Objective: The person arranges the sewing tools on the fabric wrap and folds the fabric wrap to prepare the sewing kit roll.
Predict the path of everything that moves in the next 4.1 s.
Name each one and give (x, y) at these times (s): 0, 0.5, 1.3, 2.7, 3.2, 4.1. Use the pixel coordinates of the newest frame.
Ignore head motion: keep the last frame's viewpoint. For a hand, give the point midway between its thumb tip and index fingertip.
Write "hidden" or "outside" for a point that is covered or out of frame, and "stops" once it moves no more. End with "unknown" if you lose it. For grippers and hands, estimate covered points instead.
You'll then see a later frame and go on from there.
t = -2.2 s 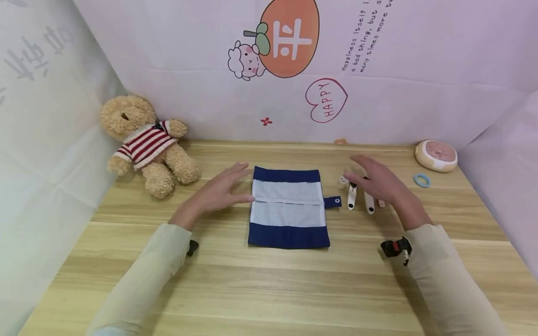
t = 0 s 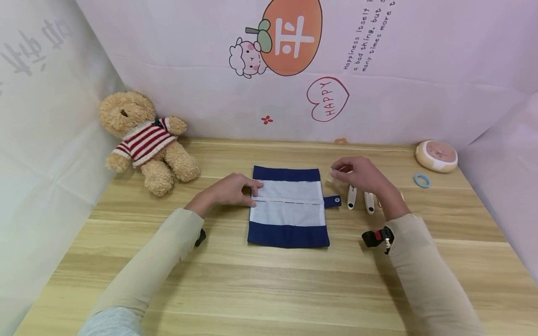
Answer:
small clip with beige ornament: (335, 173) (318, 173) (295, 174) (266, 186) (262, 190) (263, 191)
right hand: (337, 171) (324, 168) (300, 169) (271, 183) (266, 188) (266, 188)

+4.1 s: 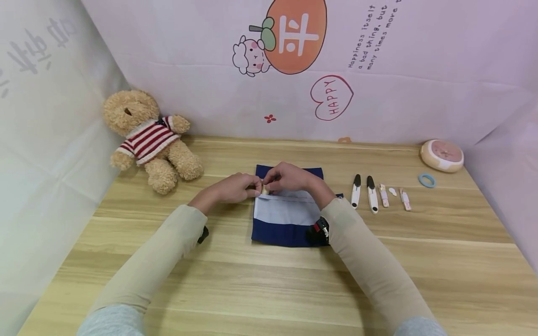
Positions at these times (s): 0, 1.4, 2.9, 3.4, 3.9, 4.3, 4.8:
left hand: (265, 194) (264, 194) (280, 189) (283, 193) (282, 198) stops
right hand: (269, 187) (269, 192) (330, 174) (350, 171) (356, 176) (356, 180) (358, 180)

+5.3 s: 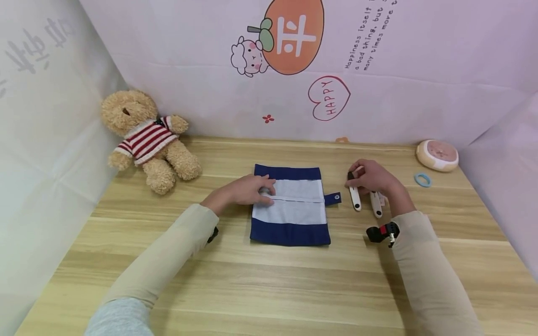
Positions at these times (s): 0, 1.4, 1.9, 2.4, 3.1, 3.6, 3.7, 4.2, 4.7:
white thread snips with black cap: (354, 191) (320, 167) (304, 170) (290, 173) (280, 175) (277, 184) (277, 185) (278, 192) (277, 196)
right hand: (352, 178) (325, 151) (308, 154) (293, 158) (285, 161) (282, 170) (282, 172) (283, 178) (282, 182)

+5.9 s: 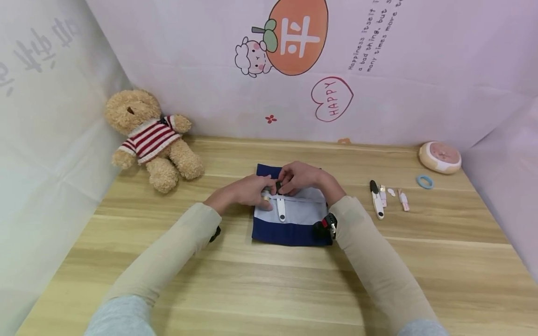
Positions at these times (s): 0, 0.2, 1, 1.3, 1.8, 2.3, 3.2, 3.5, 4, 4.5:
white thread snips with black cap: (377, 200) (377, 200) (377, 200) (377, 200) (377, 200) (377, 200) (367, 195) (365, 196) (363, 194) (364, 185)
left hand: (278, 203) (279, 203) (295, 182) (300, 171) (305, 164) (304, 174) (295, 196) stops
right hand: (285, 188) (287, 185) (325, 174) (339, 173) (358, 173) (371, 179) (376, 185) (374, 188) (373, 185) (370, 170)

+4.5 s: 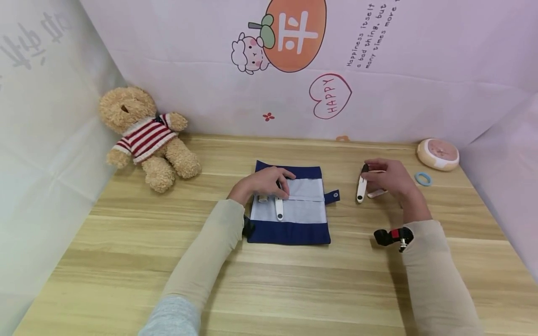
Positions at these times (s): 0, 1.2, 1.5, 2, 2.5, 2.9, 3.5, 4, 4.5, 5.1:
white thread snips with black cap: (362, 183) (318, 170) (307, 170) (297, 174) (294, 178) (295, 182) (294, 185) (294, 187) (292, 195) (292, 201)
right hand: (368, 168) (324, 154) (314, 154) (303, 159) (299, 166) (301, 169) (301, 172) (299, 176) (298, 182) (296, 188)

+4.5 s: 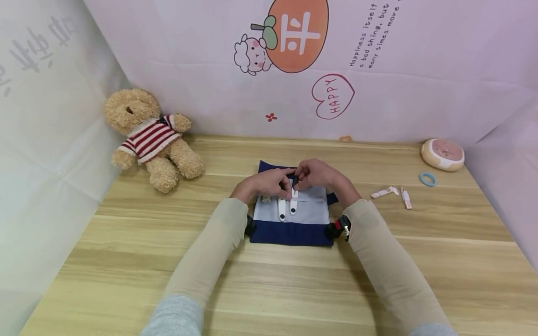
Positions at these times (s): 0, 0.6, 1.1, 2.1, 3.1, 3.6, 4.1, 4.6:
pale pink clip: (381, 193) (381, 193) (381, 193) (381, 193) (380, 193) (375, 184) (364, 182) (343, 175)
left hand: (295, 199) (295, 199) (299, 189) (305, 185) (304, 198) stops
right hand: (301, 182) (298, 188) (313, 177) (373, 183) (378, 195) (376, 185) (364, 172) (345, 167)

